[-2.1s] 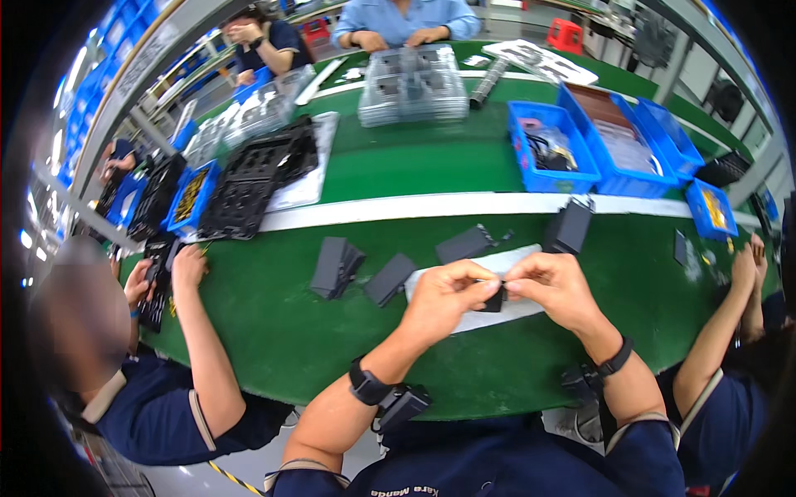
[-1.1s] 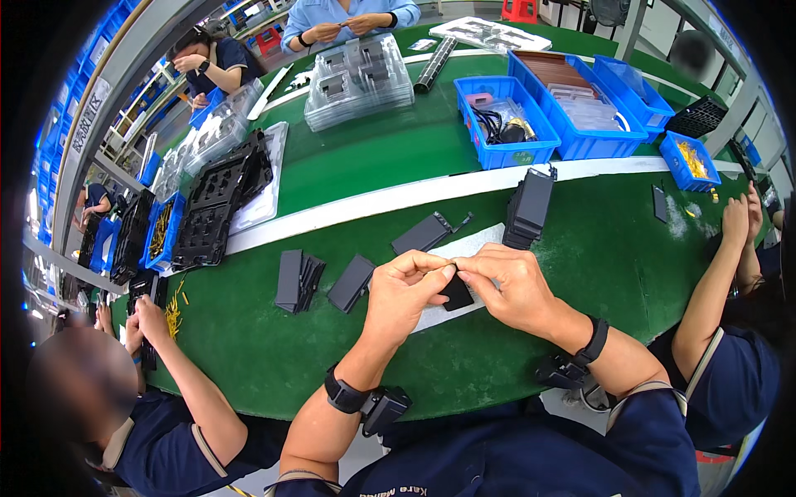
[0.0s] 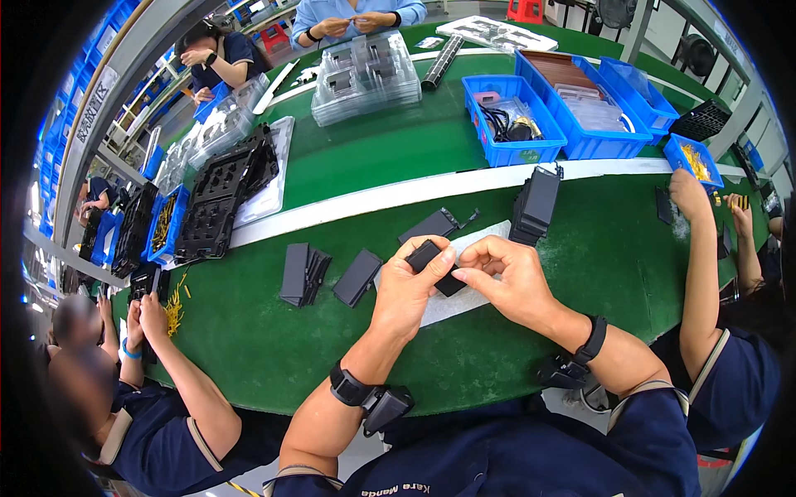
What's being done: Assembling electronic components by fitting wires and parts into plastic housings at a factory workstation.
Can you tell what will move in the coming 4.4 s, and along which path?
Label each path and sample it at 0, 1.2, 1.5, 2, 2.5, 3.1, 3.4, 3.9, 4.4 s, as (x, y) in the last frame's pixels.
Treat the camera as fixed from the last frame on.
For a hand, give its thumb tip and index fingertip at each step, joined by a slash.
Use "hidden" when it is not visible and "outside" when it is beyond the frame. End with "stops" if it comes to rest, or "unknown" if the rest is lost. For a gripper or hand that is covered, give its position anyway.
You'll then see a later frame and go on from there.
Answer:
black battery with flex cable: (435, 267) (374, 266) (374, 265) (358, 266) stops
black battery with flex cable: (429, 227) (429, 227) (429, 227) (430, 230) (449, 251) (462, 274) (460, 272) (466, 277) (467, 276)
left hand: (450, 252)/(444, 247) (384, 269)/(378, 246) (370, 271)/(377, 243) (422, 254)/(411, 224) (451, 277)/(446, 260) (451, 260)/(454, 253) (439, 253)/(449, 247) (453, 263)/(455, 252) (459, 272)/(458, 255)
right hand: (459, 271)/(464, 266) (456, 273)/(453, 274) (454, 273)/(453, 274) (453, 278)/(455, 276) (468, 248)/(465, 253) (480, 256)/(477, 249) (487, 254)/(474, 245) (486, 258)/(483, 253) (483, 258)/(487, 256)

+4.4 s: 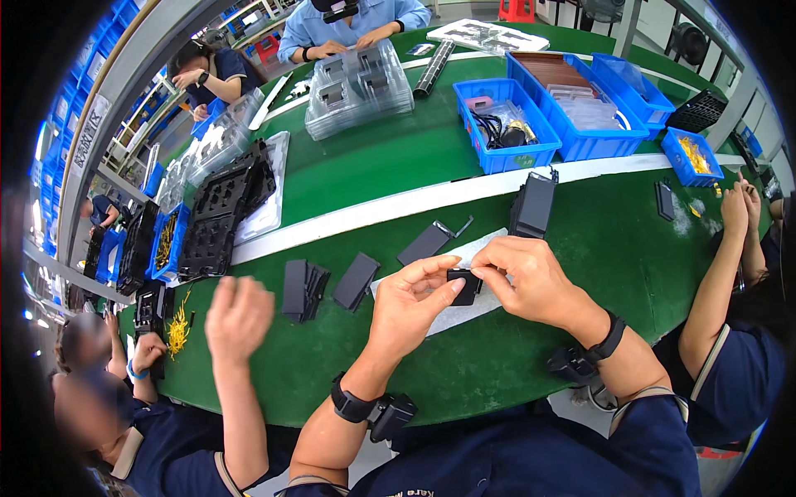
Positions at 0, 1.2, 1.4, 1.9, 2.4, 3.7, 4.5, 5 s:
black battery with flex cable: (464, 287) (459, 294) (459, 295) (459, 297) (429, 278) (366, 268) (346, 269) (327, 285)
left hand: (456, 283)/(455, 266) (452, 273)/(451, 267) (451, 275)/(449, 271) (450, 270)/(448, 267) (444, 261)/(440, 252) (384, 265)/(375, 244) (354, 269)/(357, 245) (426, 270)/(417, 240)
right hand: (480, 269)/(483, 266) (468, 274)/(465, 264) (467, 280)/(461, 267) (464, 281)/(457, 263) (455, 294)/(464, 290) (453, 283)/(450, 285) stops

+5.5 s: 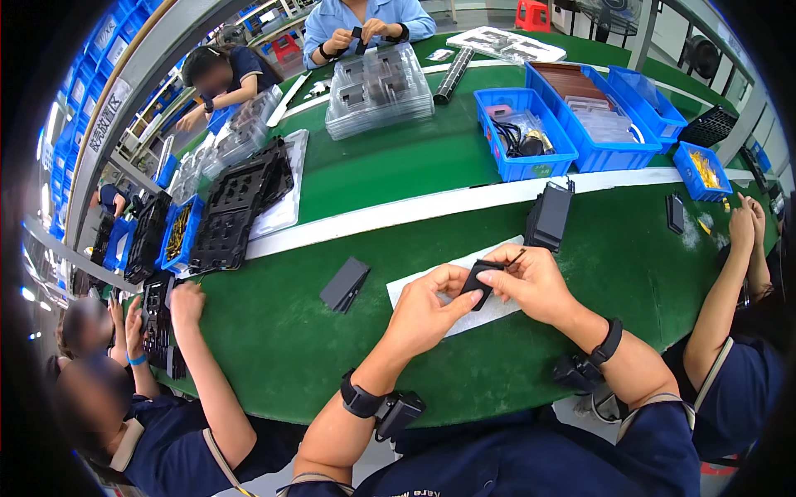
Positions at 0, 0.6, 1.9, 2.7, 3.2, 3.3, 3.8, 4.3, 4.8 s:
black battery with flex cable: (480, 283) (475, 290) (478, 295) (471, 292) (471, 297) (473, 297) (472, 298) (448, 275) (435, 284)
left hand: (477, 294)/(473, 277) (469, 278)/(467, 270) (463, 280)/(464, 272) (463, 274)/(465, 269) (464, 278)/(462, 272) (463, 277)/(460, 272) (461, 277)/(458, 275) (434, 252)/(431, 242) (443, 268)/(439, 261)
right hand: (482, 275)/(481, 268) (490, 274)/(488, 269) (491, 277)/(491, 271) (483, 276)/(481, 272) (480, 280)/(478, 269) (479, 281)/(477, 269) (479, 287)/(472, 270) (465, 294)/(472, 287) (460, 283)/(462, 279)

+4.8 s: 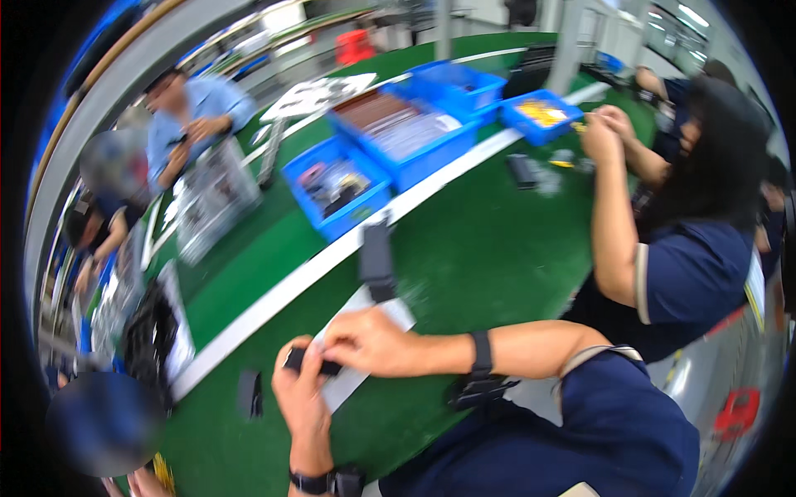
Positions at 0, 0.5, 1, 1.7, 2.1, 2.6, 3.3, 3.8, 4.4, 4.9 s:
black battery with flex cable: (311, 363) (311, 367) (245, 388) stops
stack of black batteries: (377, 261) (377, 261) (377, 261) (377, 261) (379, 259) (359, 268) (284, 323) stops
black battery with flex cable: hidden hidden hidden hidden hidden hidden hidden hidden (330, 327) (347, 350)
left hand: (313, 345)/(309, 340) (306, 351)/(293, 336) (219, 357)/(215, 353) (391, 320)/(334, 266) (398, 289)/(371, 234) (361, 302)/(352, 250) (298, 344)/(261, 308) (290, 340)/(263, 320) (339, 353)/(304, 324) (331, 344)/(329, 336)
right hand: (330, 353)/(332, 347) (322, 358)/(328, 356) (337, 346)/(342, 347) (406, 194)/(395, 183) (393, 204)/(382, 199) (383, 217)/(374, 216) (346, 332)/(344, 327) (346, 329)/(346, 325) (334, 323)/(337, 329) (346, 331)/(346, 327)

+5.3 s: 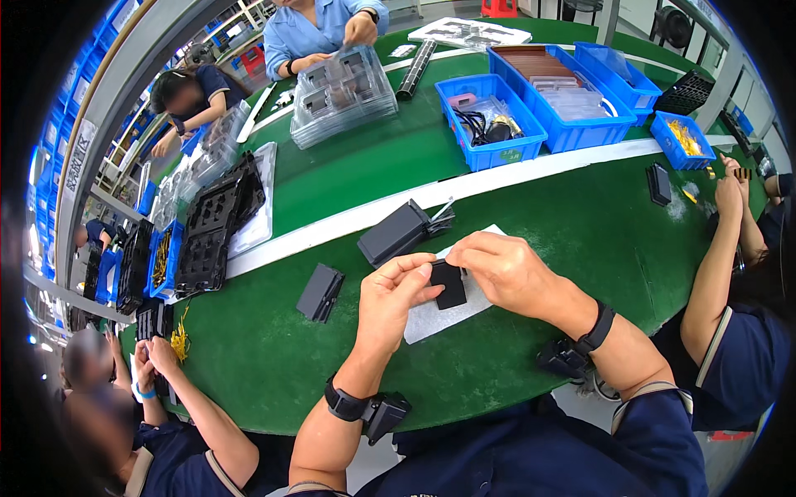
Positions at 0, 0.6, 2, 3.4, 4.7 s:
black battery with flex cable: (448, 283) (452, 287) (433, 280) (335, 269) (318, 292)
left hand: (424, 267)/(433, 258) (442, 279)/(443, 265) (421, 256)/(420, 254) (329, 240)/(320, 229) (454, 285)/(431, 245)
right hand: (467, 266)/(457, 257) (469, 265)/(468, 261) (449, 283)/(454, 269) (447, 278)/(437, 270) (453, 264)/(458, 260)

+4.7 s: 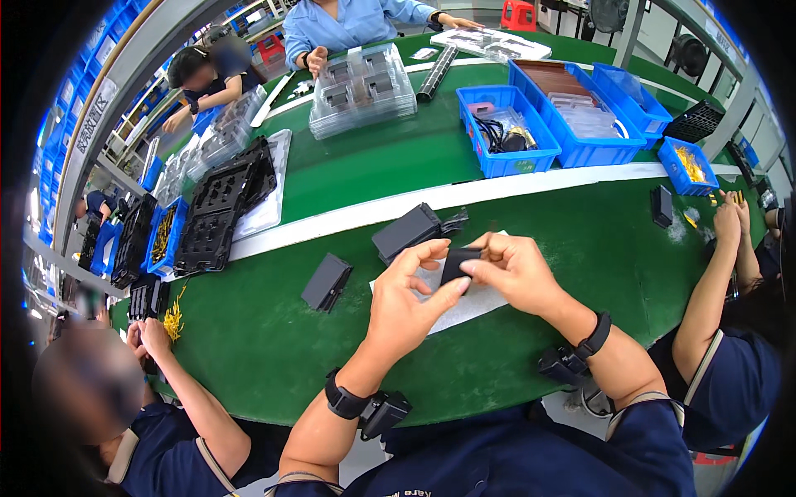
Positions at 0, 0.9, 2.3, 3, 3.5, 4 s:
black battery with flex cable: (459, 267) (461, 282) (460, 285) (458, 288) (433, 273) (438, 275)
left hand: (462, 284)/(443, 243) (441, 265)/(445, 259) (447, 268)/(448, 263) (447, 271)/(444, 270) (430, 253)/(429, 243) (451, 266)/(445, 256)
right hand: (463, 264)/(467, 260) (486, 257)/(470, 250) (468, 269)/(466, 262) (467, 278)/(456, 262) (454, 284)/(460, 277) (460, 275)/(465, 267)

